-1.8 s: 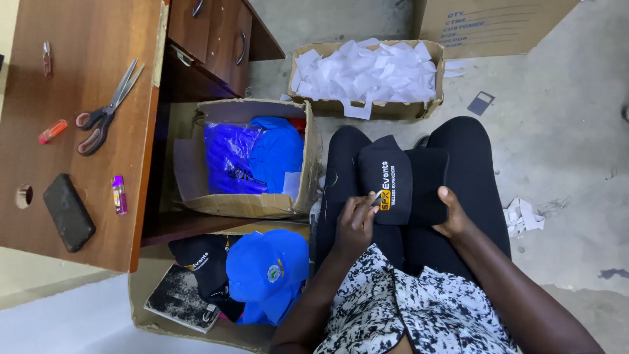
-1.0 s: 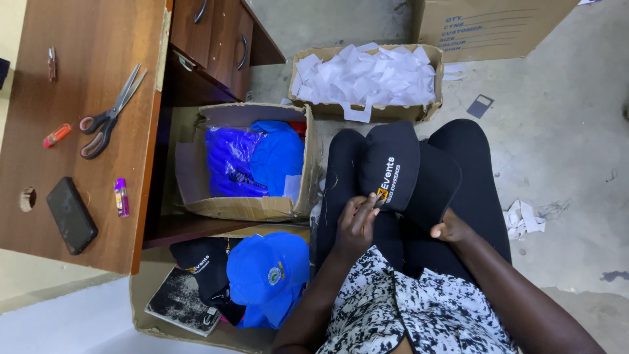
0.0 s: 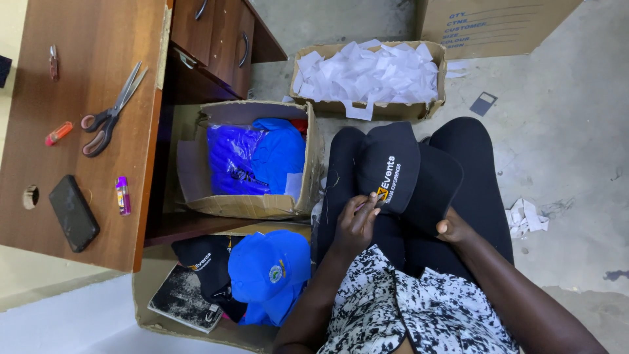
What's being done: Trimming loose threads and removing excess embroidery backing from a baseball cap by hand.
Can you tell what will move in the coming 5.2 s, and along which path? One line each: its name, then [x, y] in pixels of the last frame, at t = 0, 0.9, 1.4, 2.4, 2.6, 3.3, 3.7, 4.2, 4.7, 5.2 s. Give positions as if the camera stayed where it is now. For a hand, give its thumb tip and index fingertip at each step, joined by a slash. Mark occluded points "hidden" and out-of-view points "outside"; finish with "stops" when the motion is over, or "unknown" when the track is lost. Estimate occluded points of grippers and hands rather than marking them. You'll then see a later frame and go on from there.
right hand: [443, 223]/[420, 193] [445, 220]/[420, 192] [452, 208]/[418, 190] [445, 215]/[422, 194] [448, 214]/[422, 191] [443, 215]/[422, 193] [440, 217]/[418, 194] [444, 215]/[420, 196] [440, 219]/[417, 198] [438, 207]/[412, 186]

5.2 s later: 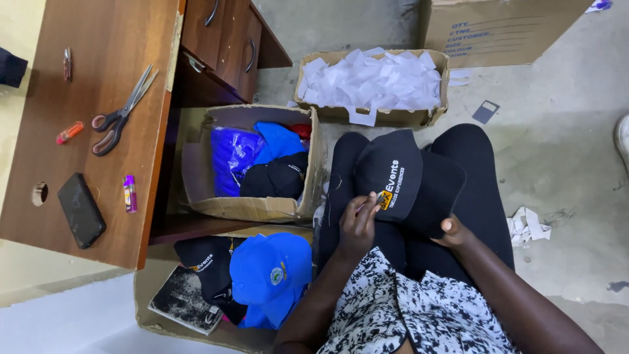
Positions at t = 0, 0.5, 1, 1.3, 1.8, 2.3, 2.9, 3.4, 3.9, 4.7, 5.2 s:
black embroidered baseball cap: [408, 182] [408, 182] [411, 183] [412, 182] [402, 188] [408, 186] [341, 188] [204, 299] [221, 303] stops
black embroidered baseball cap: [288, 175] [288, 175] [288, 175] [288, 175] [288, 175] [288, 175] [288, 175] [288, 175] [288, 175] [293, 173] [300, 159]
small metal thread snips: [375, 201] [375, 201] [371, 197] [372, 202] [395, 259] [334, 235] [263, 209] hidden hidden hidden hidden
left hand: [379, 204]/[377, 193] [377, 203]/[377, 193] [374, 205]/[370, 191] [376, 205]/[376, 193] [405, 272]/[418, 271] [393, 215]/[407, 208] [277, 210]/[282, 191] [181, 263]/[190, 264] [283, 189]/[286, 185] [290, 178]/[291, 178] [281, 176]/[278, 167]
right hand: [440, 211]/[414, 189] [442, 212]/[415, 190] [460, 203]/[426, 191] [467, 195]/[431, 179] [433, 232]/[412, 202] [437, 246]/[420, 211] [403, 218]/[396, 200] [397, 218]/[392, 213] [385, 244]/[390, 206] [385, 257]/[397, 219] [394, 225]/[404, 206]

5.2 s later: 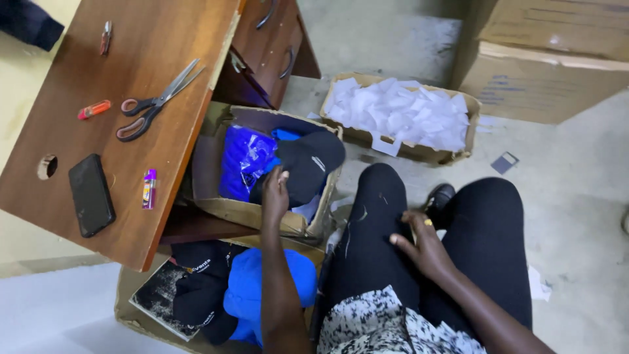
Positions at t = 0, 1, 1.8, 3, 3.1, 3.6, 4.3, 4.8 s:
black embroidered baseball cap: [309, 163] [461, 249] [470, 249] [445, 228] [439, 224] [414, 220] [420, 202] [423, 204]
small metal thread snips: hidden [432, 188] [429, 206] [361, 192] [358, 195] [375, 203] [404, 218] [406, 220]
left hand: [285, 177]/[283, 168] [428, 197]/[434, 190] [432, 213]/[433, 206] [373, 195]/[376, 192] [370, 195]/[372, 193] [376, 212]/[370, 202] [406, 226]/[404, 204] [405, 228]/[406, 206]
right hand: [392, 241]/[403, 223] [493, 223]/[500, 217] [480, 245]/[499, 232] [496, 253]/[491, 239] [485, 258]/[472, 227] [460, 258]/[430, 238] [463, 269]/[444, 242] [441, 261]/[429, 228]

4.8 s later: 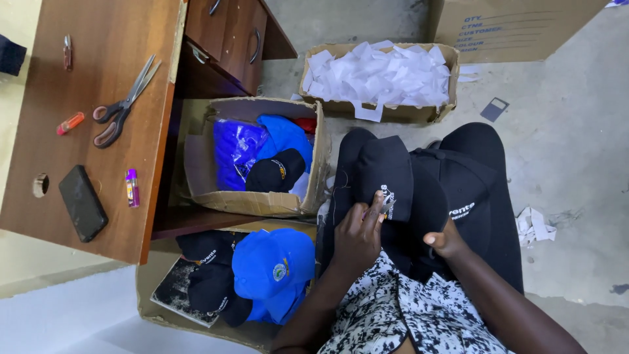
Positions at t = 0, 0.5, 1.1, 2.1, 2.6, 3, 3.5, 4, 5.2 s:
left hand: [383, 216]/[382, 194] [384, 219]/[383, 197] [384, 214]/[385, 196] [386, 216]/[389, 195] [385, 215]/[388, 193] [385, 215]/[388, 193] [386, 215]/[388, 192] [383, 217]/[386, 193] [376, 206]/[380, 188]
right hand: [433, 243]/[420, 210] [426, 241]/[416, 204] stops

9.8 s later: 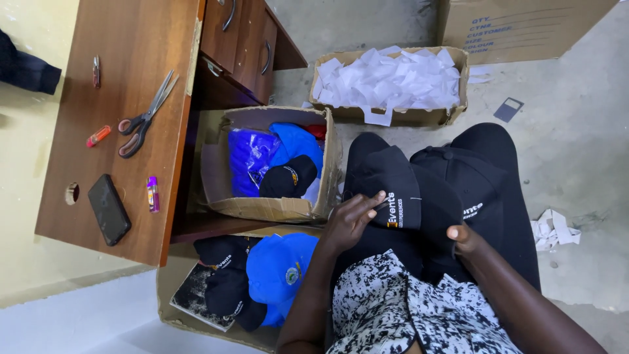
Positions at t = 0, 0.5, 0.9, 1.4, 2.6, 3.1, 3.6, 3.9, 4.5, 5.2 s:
left hand: [373, 211]/[386, 194] [378, 207]/[390, 196] [376, 209]/[384, 197] [375, 219]/[381, 202] [378, 222]/[386, 206] [377, 223]/[385, 207] [379, 220]/[386, 207] [379, 218]/[386, 206] [378, 217]/[386, 204] [375, 220]/[385, 210]

